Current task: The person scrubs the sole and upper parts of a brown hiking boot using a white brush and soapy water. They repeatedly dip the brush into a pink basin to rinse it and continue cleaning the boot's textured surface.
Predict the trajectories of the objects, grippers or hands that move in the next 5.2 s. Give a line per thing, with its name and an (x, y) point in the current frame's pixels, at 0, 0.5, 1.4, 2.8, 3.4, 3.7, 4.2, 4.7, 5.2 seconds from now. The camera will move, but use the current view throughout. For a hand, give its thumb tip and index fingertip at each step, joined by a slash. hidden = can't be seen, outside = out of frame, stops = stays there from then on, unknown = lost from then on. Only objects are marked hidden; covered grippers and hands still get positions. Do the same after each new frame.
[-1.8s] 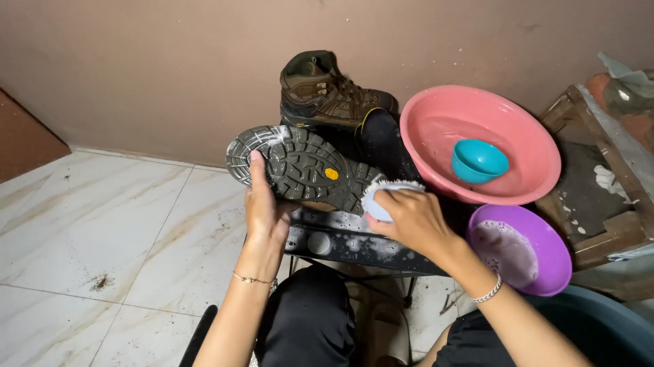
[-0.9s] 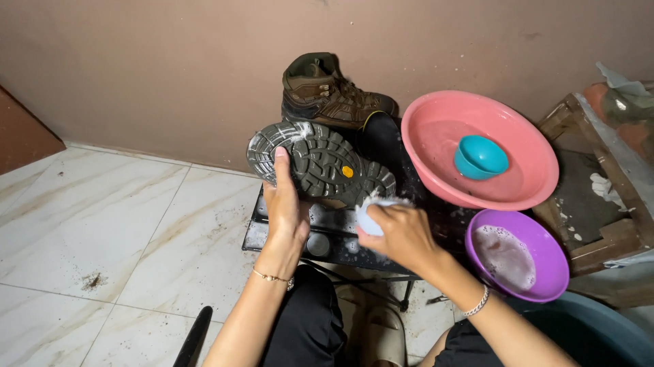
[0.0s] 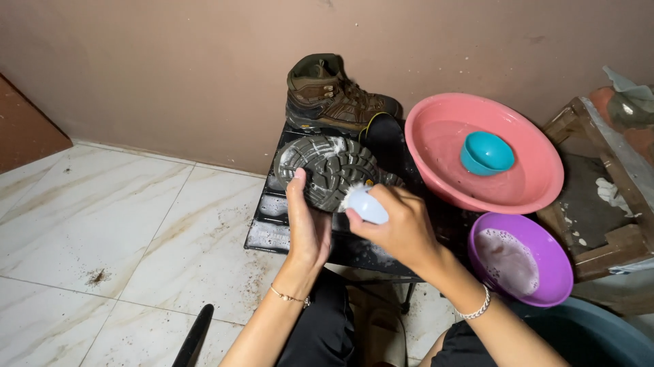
brown hiking boot: (329, 175) (326, 178) (320, 181) (315, 179) (320, 179) (326, 180) (334, 179) (354, 176) (348, 186)
white scrub brush: (365, 205) (380, 189) (385, 193) (347, 217) (338, 215) (342, 217) (368, 192) (371, 212) (387, 178)
left hand: (299, 157)/(322, 156) (294, 162)/(316, 159) (261, 162)/(283, 165) (256, 157)/(282, 163) (258, 157)/(285, 160) (270, 159)/(296, 159) (277, 167)/(312, 151) (324, 186)/(344, 171) (326, 187)/(347, 177)
right hand: (350, 210)/(368, 203) (360, 193)/(383, 191) (367, 201)/(385, 193) (336, 229)/(350, 223) (325, 229)/(337, 218) (324, 227)/(337, 217) (352, 195)/(372, 193) (347, 220)/(370, 217) (359, 178)/(382, 186)

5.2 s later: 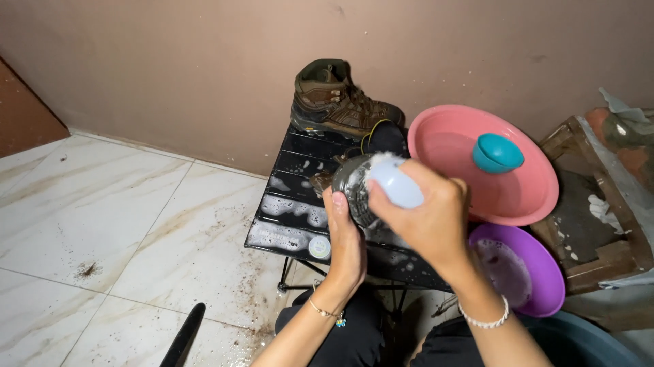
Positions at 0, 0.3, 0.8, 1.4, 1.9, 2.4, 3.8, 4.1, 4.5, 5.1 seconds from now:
brown hiking boot: (356, 188) (350, 183) (366, 180) (347, 197) (327, 197) stops
white scrub brush: (394, 181) (385, 173) (372, 220) (428, 196) (379, 195) (428, 233) (402, 256) (406, 241) (413, 205) (387, 206)
left hand: (334, 188)/(354, 179) (332, 182)/(353, 178) (331, 183)/(359, 169) (320, 183)/(300, 176) (296, 186)/(305, 177) (266, 188)/(281, 183) (264, 192)/(275, 186) (259, 197)/(270, 188) (261, 199)/(269, 190) (279, 195)/(289, 188)
right hand: (368, 181)/(389, 189) (366, 171)/(386, 183) (358, 233)/(377, 229) (407, 201)/(427, 196) (364, 205)/(387, 202) (403, 230)/(423, 222) (402, 288)/(403, 243) (410, 258)/(416, 228) (411, 209)/(422, 193) (376, 217)/(387, 206)

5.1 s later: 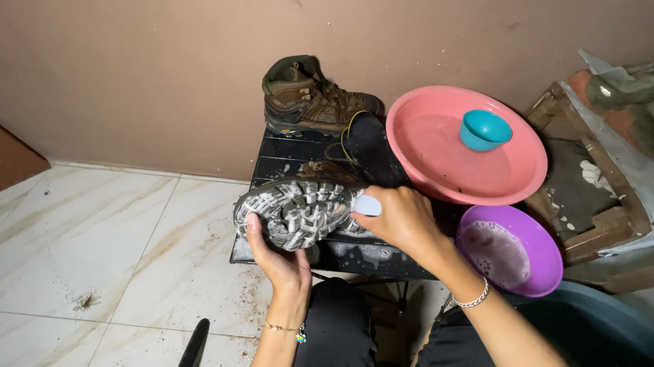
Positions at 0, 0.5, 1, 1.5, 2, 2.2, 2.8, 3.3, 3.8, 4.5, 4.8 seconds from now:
brown hiking boot: (301, 210) (306, 215) (318, 230) (310, 230) (309, 232) (308, 225) (313, 222) (312, 229) (332, 220) (322, 214) (319, 209)
white scrub brush: (366, 205) (374, 190) (378, 198) (337, 234) (334, 226) (318, 241) (322, 247) (356, 218) (501, 249) (356, 196) (353, 185)
left hand: (246, 212)/(259, 201) (262, 232)/(274, 205) (302, 283)/(271, 253) (297, 281)/(268, 266) (290, 268)/(267, 264) (288, 271)/(266, 266) (293, 272)/(270, 269) (285, 270)/(266, 266) (322, 262)/(289, 234) (318, 241)/(295, 238) (318, 238)/(294, 233)
right hand: (355, 218)/(366, 204) (358, 192)/(374, 184) (365, 196)/(379, 196) (328, 255)/(341, 247) (324, 234)/(333, 225) (308, 254)/(315, 246) (308, 258)/(317, 254) (346, 224)/(361, 221) (485, 243)/(502, 241) (344, 200)/(365, 194) (338, 187)/(354, 179)

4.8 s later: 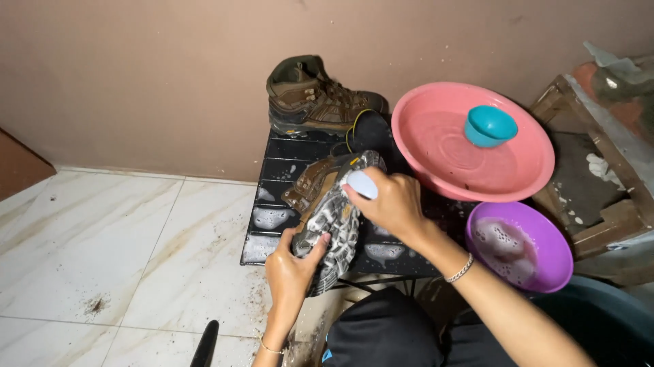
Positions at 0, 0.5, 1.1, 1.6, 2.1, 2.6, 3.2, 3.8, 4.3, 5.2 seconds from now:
white scrub brush: (361, 185) (342, 196) (347, 189) (345, 201) (363, 202) (373, 182) (386, 198) (387, 193) (387, 171) (379, 199)
left hand: (327, 238)/(302, 234) (327, 237)/(304, 237) (328, 238)/(303, 238) (325, 239)/(303, 241) (324, 240)/(303, 243) (338, 238)/(306, 236) (334, 236)/(306, 231) (328, 240)/(302, 233) (321, 244)/(294, 234) (300, 242)/(277, 232)
right hand: (346, 187)/(362, 178) (326, 201)/(332, 200) (332, 190)/(348, 185) (328, 200)/(338, 206) (347, 191)/(350, 188) (358, 188)/(372, 181) (367, 213)/(374, 208) (379, 203)/(382, 195) (374, 176)/(383, 167) (366, 216)/(372, 206)

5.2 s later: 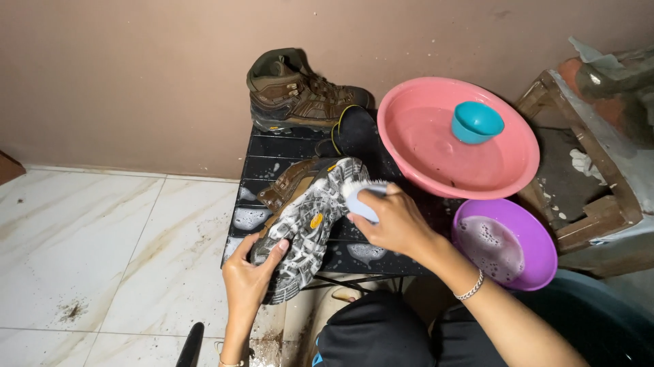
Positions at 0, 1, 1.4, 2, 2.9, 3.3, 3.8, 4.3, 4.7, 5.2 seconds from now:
white scrub brush: (365, 200) (373, 186) (366, 190) (370, 183) (327, 248) (342, 215) (330, 234) (341, 254) (336, 259) (360, 208)
left hand: (283, 245)/(260, 235) (276, 247)/(269, 242) (280, 249)/(270, 243) (282, 252)/(274, 249) (290, 251)/(275, 247) (296, 253)/(276, 244) (310, 253)/(282, 245) (293, 249)/(283, 245) (282, 246)/(287, 247) (310, 252)/(284, 248)
right hand: (352, 218)/(358, 206) (360, 197)/(367, 189) (353, 202)/(358, 193) (356, 187)/(362, 180) (316, 261)/(326, 251) (331, 221)/(339, 210) (316, 243)/(334, 242) (331, 266)/(345, 262) (326, 276)/(340, 269) (348, 220)/(354, 211)

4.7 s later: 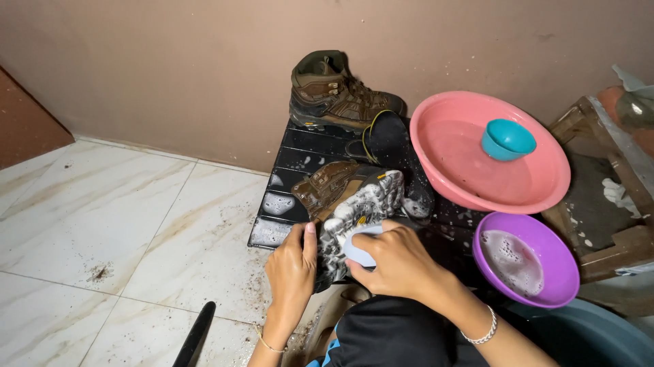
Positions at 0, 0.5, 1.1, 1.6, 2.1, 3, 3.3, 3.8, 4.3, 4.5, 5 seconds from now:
brown hiking boot: (342, 209) (337, 211) (342, 205) (341, 209) (342, 205) (347, 206) (348, 204) (348, 191) (349, 187) (351, 188) (345, 189)
white scrub brush: (361, 246) (389, 201) (368, 232) (385, 220) (375, 235) (390, 191) (404, 211) (408, 222) (407, 220) (405, 221) (421, 228)
left hand: (311, 228)/(312, 232) (336, 238)/(309, 232) (320, 226)/(315, 225) (307, 226)/(312, 227) (311, 221)/(313, 225) (341, 234)/(326, 231) (346, 236)/(324, 229) (352, 222)/(321, 214) (357, 219)/(323, 216) (355, 220)/(323, 214) (351, 220)/(320, 214)
right hand: (349, 260)/(363, 256) (375, 211)/(382, 203) (355, 243)/(361, 233) (373, 232)/(385, 229) (366, 248)/(376, 246) (367, 199)/(382, 196) (388, 219)/(403, 215) (400, 225)/(413, 220) (405, 225)/(413, 212) (400, 234)/(412, 210) (457, 157)/(477, 154)

